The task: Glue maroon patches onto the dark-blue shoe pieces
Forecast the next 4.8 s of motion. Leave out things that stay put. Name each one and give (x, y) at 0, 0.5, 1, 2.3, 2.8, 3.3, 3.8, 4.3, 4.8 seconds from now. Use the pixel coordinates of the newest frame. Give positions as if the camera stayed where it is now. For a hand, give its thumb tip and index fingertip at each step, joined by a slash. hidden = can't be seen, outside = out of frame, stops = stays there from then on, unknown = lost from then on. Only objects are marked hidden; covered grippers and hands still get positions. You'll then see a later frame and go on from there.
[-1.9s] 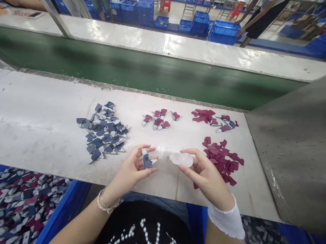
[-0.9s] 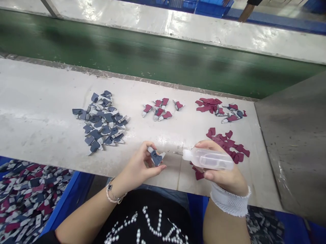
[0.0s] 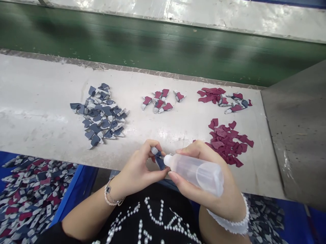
translucent glue bottle: (196, 172) (199, 170) (196, 179) (195, 184) (200, 179) (202, 178) (202, 177) (200, 175) (202, 150)
dark-blue and gray shoe piece: (159, 160) (161, 160) (160, 159) (160, 158) (160, 158) (161, 160) (160, 159) (160, 159) (146, 152)
left hand: (167, 168)/(162, 153) (168, 169)/(163, 155) (164, 169)/(163, 154) (163, 168)/(160, 152) (166, 167)/(160, 153) (168, 169)/(161, 155) (168, 167)/(161, 153) (168, 168)/(161, 153) (159, 163)/(146, 150)
right hand: (171, 173)/(180, 162) (173, 169)/(180, 160) (169, 178)/(178, 171) (170, 182)/(179, 176) (174, 174)/(185, 175) (176, 175)/(186, 173) (175, 176)/(186, 169) (174, 173)/(182, 168) (186, 159)/(189, 137)

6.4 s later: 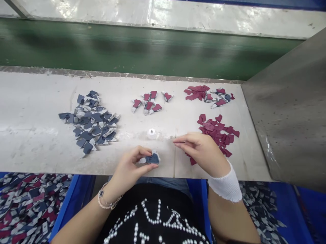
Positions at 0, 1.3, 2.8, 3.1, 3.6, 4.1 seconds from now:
dark-blue and gray shoe piece: (152, 159) (155, 155) (152, 162) (157, 156) (155, 165) (152, 168)
maroon patch: hidden (157, 159) (154, 165) (156, 160) (153, 163) (149, 166)
left hand: (156, 164)/(149, 157) (157, 161)/(152, 155) (158, 171)/(150, 166) (157, 166)/(153, 156) (159, 172)/(156, 163) (152, 178)/(157, 171)
right hand: (176, 142)/(172, 143) (160, 159)/(162, 161) (159, 164)/(156, 161) (161, 160)/(157, 158) (163, 168)/(152, 166) (155, 161)/(157, 170)

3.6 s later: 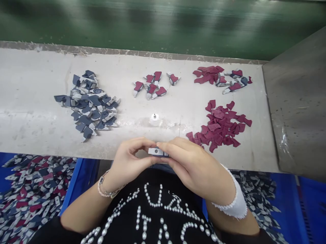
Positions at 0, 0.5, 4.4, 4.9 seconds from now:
translucent glue bottle: (155, 119) (155, 119) (164, 125) (175, 124)
dark-blue and gray shoe piece: (158, 152) (154, 155) (127, 101) (127, 101)
left hand: (162, 159)/(159, 150) (154, 166)/(159, 158) unknown
right hand: (167, 155)/(155, 153) (159, 148)/(160, 158) (151, 136)/(152, 125) unknown

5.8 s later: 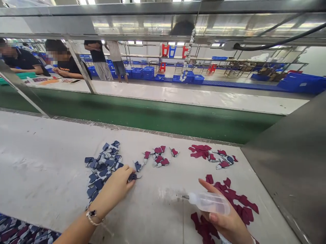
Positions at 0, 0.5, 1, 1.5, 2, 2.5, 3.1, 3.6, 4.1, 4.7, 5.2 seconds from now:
translucent glue bottle: (209, 202) (195, 200) (193, 214) (189, 221) (189, 220) (187, 224) (191, 236) (192, 226) (196, 227) (207, 225) (175, 187)
dark-blue and gray shoe piece: (132, 177) (158, 197) (161, 208) (163, 213) (163, 212) (162, 210) (162, 210) (163, 213) (163, 213) (159, 209) (145, 200)
left hand: (133, 178)/(135, 175) (162, 187)/(161, 181) (169, 220)/(161, 199) (167, 229)/(163, 204) (165, 226)/(164, 201) (164, 226)/(162, 201) (164, 222)/(162, 199) (167, 227)/(164, 203) (167, 225)/(164, 202) (165, 221)/(158, 201) (155, 211)/(145, 196)
right hand: (211, 211)/(199, 185) (191, 209)/(184, 190) (177, 219)/(188, 211) (171, 220)/(182, 219) (171, 217)/(180, 217) (170, 223)/(178, 221) (172, 233)/(182, 234) (173, 222)/(182, 223) (177, 223)/(187, 225) (187, 222)/(191, 208) (176, 183)/(168, 175)

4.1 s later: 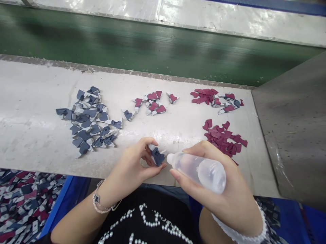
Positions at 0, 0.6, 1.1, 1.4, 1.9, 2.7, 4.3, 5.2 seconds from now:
translucent glue bottle: (198, 171) (216, 171) (172, 133) (164, 126) (162, 128) stops
dark-blue and gray shoe piece: (158, 157) (152, 154) (137, 147) (139, 146) (150, 151) (162, 153) (158, 165) (160, 161)
maroon patch: hidden hidden hidden hidden (189, 153) (164, 157) (159, 169) (160, 166)
left hand: (162, 165)/(159, 147) (160, 162)/(151, 148) (148, 155)/(137, 144) (145, 152)/(139, 144) (153, 156)/(148, 149) (162, 158)/(160, 153) (160, 173)/(158, 167) (157, 170)/(154, 162)
right hand: (174, 169)/(187, 169) (187, 168)/(195, 155) (174, 129)/(163, 122) (159, 132)/(157, 120) (191, 156)/(186, 153) (165, 154)/(169, 158) (163, 158)/(163, 167) (164, 169)/(161, 160)

